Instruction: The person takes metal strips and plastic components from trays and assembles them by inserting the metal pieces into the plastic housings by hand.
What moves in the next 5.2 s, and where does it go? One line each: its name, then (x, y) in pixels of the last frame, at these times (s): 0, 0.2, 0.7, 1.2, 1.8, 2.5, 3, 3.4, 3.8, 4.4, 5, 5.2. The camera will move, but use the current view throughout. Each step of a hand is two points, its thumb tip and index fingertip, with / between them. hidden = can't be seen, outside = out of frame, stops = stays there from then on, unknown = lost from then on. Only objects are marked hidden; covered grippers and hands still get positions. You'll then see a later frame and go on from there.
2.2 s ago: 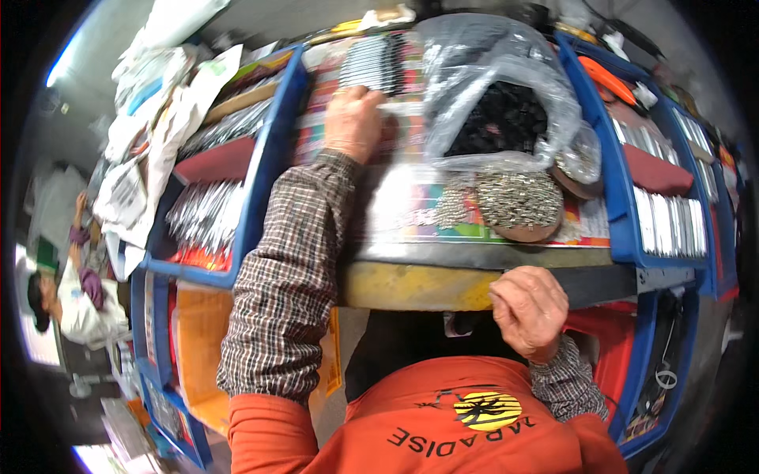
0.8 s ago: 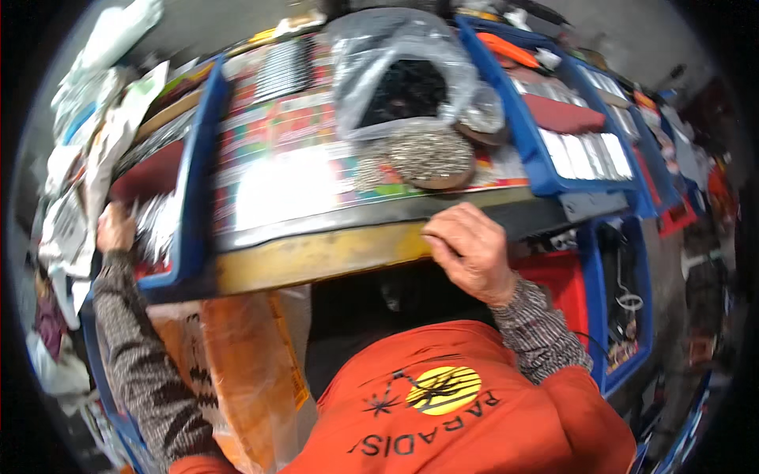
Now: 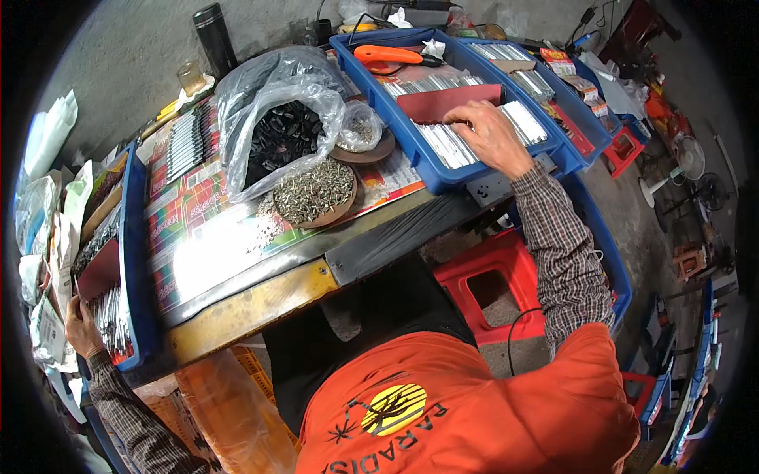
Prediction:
silver metal strip: hidden hidden (147, 274) (249, 276) (307, 309) (319, 315) (321, 314) (322, 313) (322, 314) (319, 314) (318, 310) (328, 346)
silver metal strip: hidden hidden (452, 119) (473, 123) (360, 287) (328, 310) (328, 309) (330, 308) (330, 309) (328, 309) (323, 308) (333, 347)
left hand: (78, 300)/(76, 296) (81, 300)/(79, 294) (158, 290)/(153, 278) (256, 287)/(252, 278) (312, 311)/(307, 298) (322, 320)/(319, 311) (323, 319)/(321, 314) (326, 318)/(322, 311) (324, 318)/(323, 311) (320, 321)/(322, 311) (318, 316)/(323, 312) (332, 340)/(334, 339)
right hand: (456, 123)/(451, 119) (446, 125)/(441, 118) (448, 127)/(451, 112) (462, 119)/(466, 118) (350, 301)/(341, 272) (327, 334)/(304, 290) (329, 337)/(305, 294) (332, 336)/(307, 293) (332, 338)/(309, 293) (332, 337)/(306, 293) (330, 331)/(305, 297) (329, 329)/(322, 319)

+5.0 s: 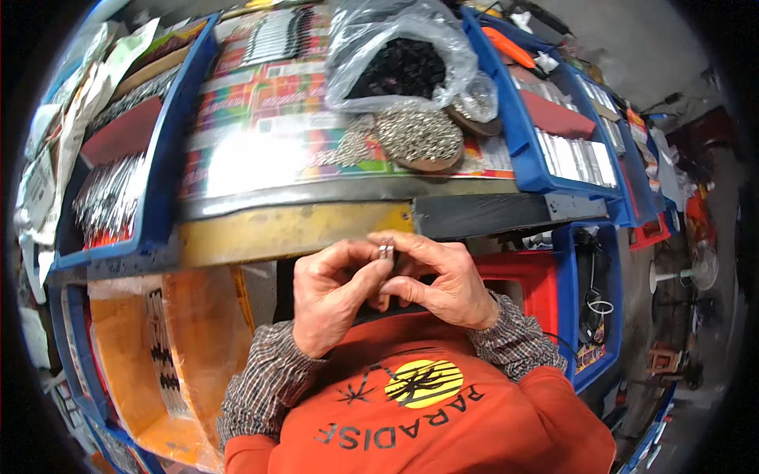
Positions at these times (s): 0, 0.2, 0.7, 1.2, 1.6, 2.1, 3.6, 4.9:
silver metal strip: (383, 256) (384, 299) (393, 247) (366, 247) (348, 244) (351, 244) (382, 282) (388, 311)
silver metal strip: (390, 256) (389, 300) (397, 250) (369, 251) (352, 248) (354, 248) (385, 285) (390, 314)
black plastic housing: hidden hidden hidden hidden hidden hidden (408, 268) (403, 307)
left hand: (383, 262)/(388, 260) (388, 293)/(389, 292) (395, 259)/(391, 246) (371, 252)/(369, 239) (350, 251)/(348, 236) (354, 251)/(353, 236) (382, 287)/(387, 274) (390, 319)/(391, 304)
right hand: (386, 283)/(374, 237) (398, 280)/(390, 267) (401, 246)/(400, 235) (422, 138)/(424, 134) (399, 91)/(408, 83) (404, 84)/(409, 72) (417, 269)/(408, 253) (403, 314)/(398, 298)

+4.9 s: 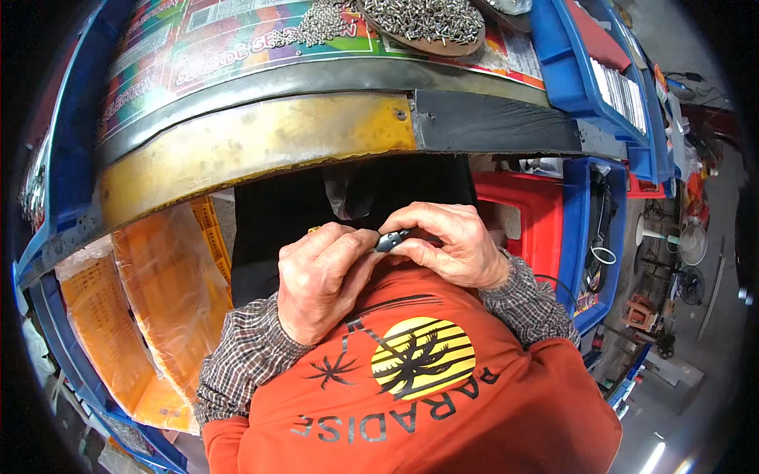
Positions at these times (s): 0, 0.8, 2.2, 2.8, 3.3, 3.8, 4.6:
silver metal strip: (372, 246) (375, 241) (321, 182) (329, 189) (334, 195) (337, 200) (354, 210)
silver metal strip: (375, 250) (376, 245) (323, 187) (330, 195) (335, 202) (339, 205) (355, 215)
black plastic housing: (391, 241) (392, 238) (344, 175) (351, 183) (356, 189) (362, 191) (370, 204)
small silver rivet: hidden hidden hidden hidden hidden (429, 59) (376, 194)
left hand: (375, 256)/(376, 238) (370, 249)/(374, 235) (320, 192)/(319, 171) (326, 202)/(325, 182) (335, 205)/(332, 187) (341, 210)/(335, 192) (356, 219)/(352, 203)
right hand: (392, 251)/(385, 229) (390, 244)/(386, 230) (432, 76)/(437, 46) (434, 69)/(443, 55) (435, 67)/(443, 54) (439, 62)/(446, 54) (384, 198)/(390, 186)

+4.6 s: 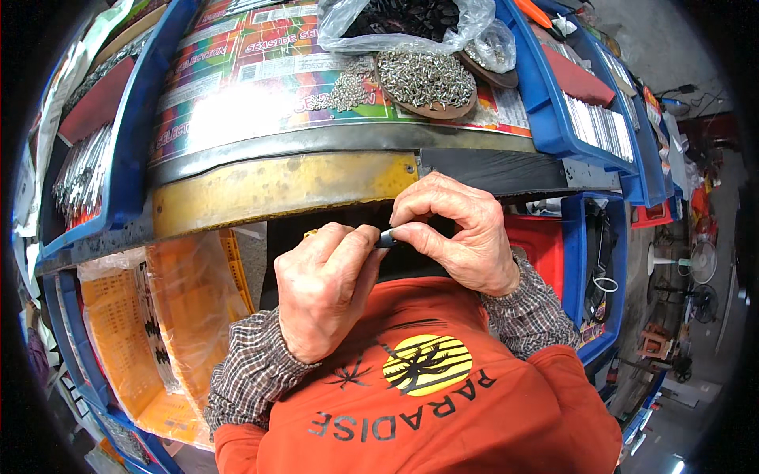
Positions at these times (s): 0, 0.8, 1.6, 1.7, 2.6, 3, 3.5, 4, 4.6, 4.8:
right hand: (398, 233)/(403, 223) (393, 240)/(394, 225) (387, 233)/(379, 243) (386, 233)/(378, 241) (384, 235)/(375, 232) (384, 242)/(373, 233) (382, 230)/(376, 234) (395, 235)/(383, 232) stops

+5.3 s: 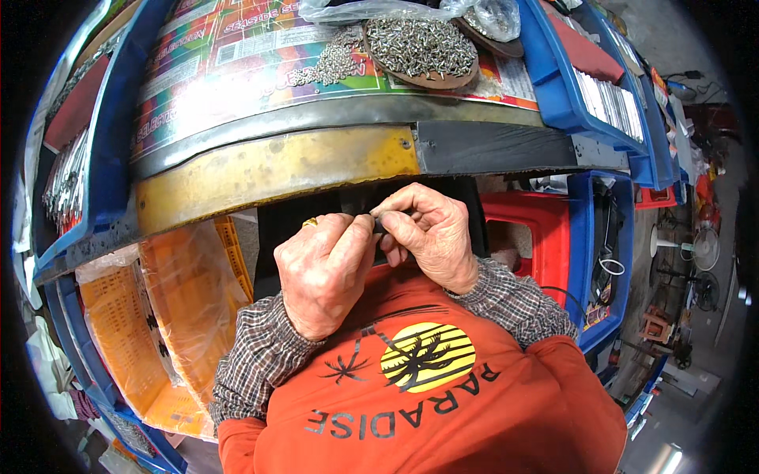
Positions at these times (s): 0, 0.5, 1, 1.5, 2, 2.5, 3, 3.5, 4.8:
silver metal strip: hidden hidden hidden hidden (343, 219) (353, 232) hidden hidden (215, 14)
silver metal strip: hidden hidden hidden hidden (344, 223) (355, 235) hidden hidden (217, 16)
black plastic housing: (378, 224) (382, 213) (361, 196) (360, 198) (364, 207) (371, 219) (372, 221) (371, 215) outside
small silver rivet: hidden hidden hidden hidden (413, 130) (377, 212) hidden hidden hidden
left hand: (363, 238)/(368, 220) (363, 227)/(363, 212) (343, 213)/(343, 195) (341, 219)/(341, 198) (348, 224)/(343, 210) (360, 236)/(354, 221) (360, 236)/(357, 218) (359, 230)/(357, 214) (217, 19)/(220, 6)
right hand: (378, 216)/(377, 217) (402, 206)/(402, 184) (444, 102)/(447, 77) (434, 99)/(433, 81) (423, 136)/(430, 125) (382, 222)/(391, 208) (384, 228)/(387, 209) (389, 232)/(383, 208) (404, 159)/(410, 134)

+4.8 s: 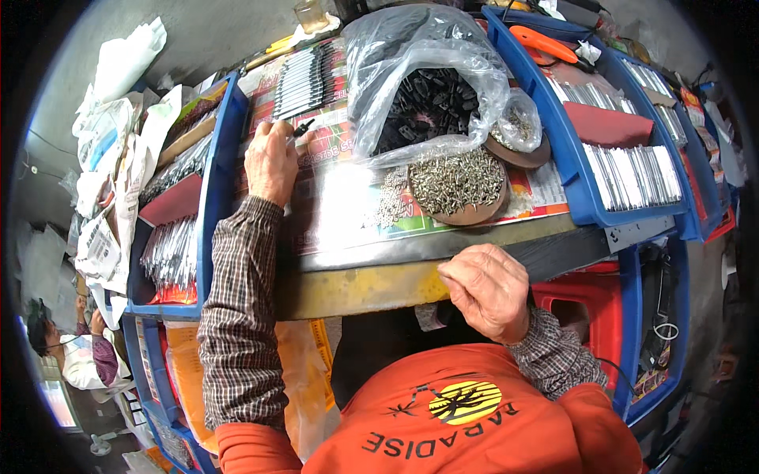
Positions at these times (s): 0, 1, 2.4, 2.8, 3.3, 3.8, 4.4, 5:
silver metal strip: (286, 139) hidden (291, 117) stops
silver metal strip: (288, 141) hidden (291, 120) stops
black plastic housing: (301, 129) hidden (323, 107) stops
silver metal strip: hidden hidden hidden hidden (166, 219) (153, 229) (303, 256) (416, 285)
silver metal strip: hidden hidden hidden hidden hidden hidden (607, 144) (618, 206)
left hand: (288, 143)/(289, 132) (313, 133)/(315, 123) (178, 244)/(175, 243) (170, 243)/(169, 242) (160, 239)/(157, 240) (169, 247)/(166, 237) (312, 273)/(308, 263) (416, 308)/(416, 296)
right hand: (448, 280)/(447, 265) (450, 280)/(446, 267) (468, 268)/(467, 264) (542, 243)/(549, 241) (613, 147)/(610, 142) (596, 149)/(594, 140) (599, 154)/(602, 136) (600, 212)/(608, 208)

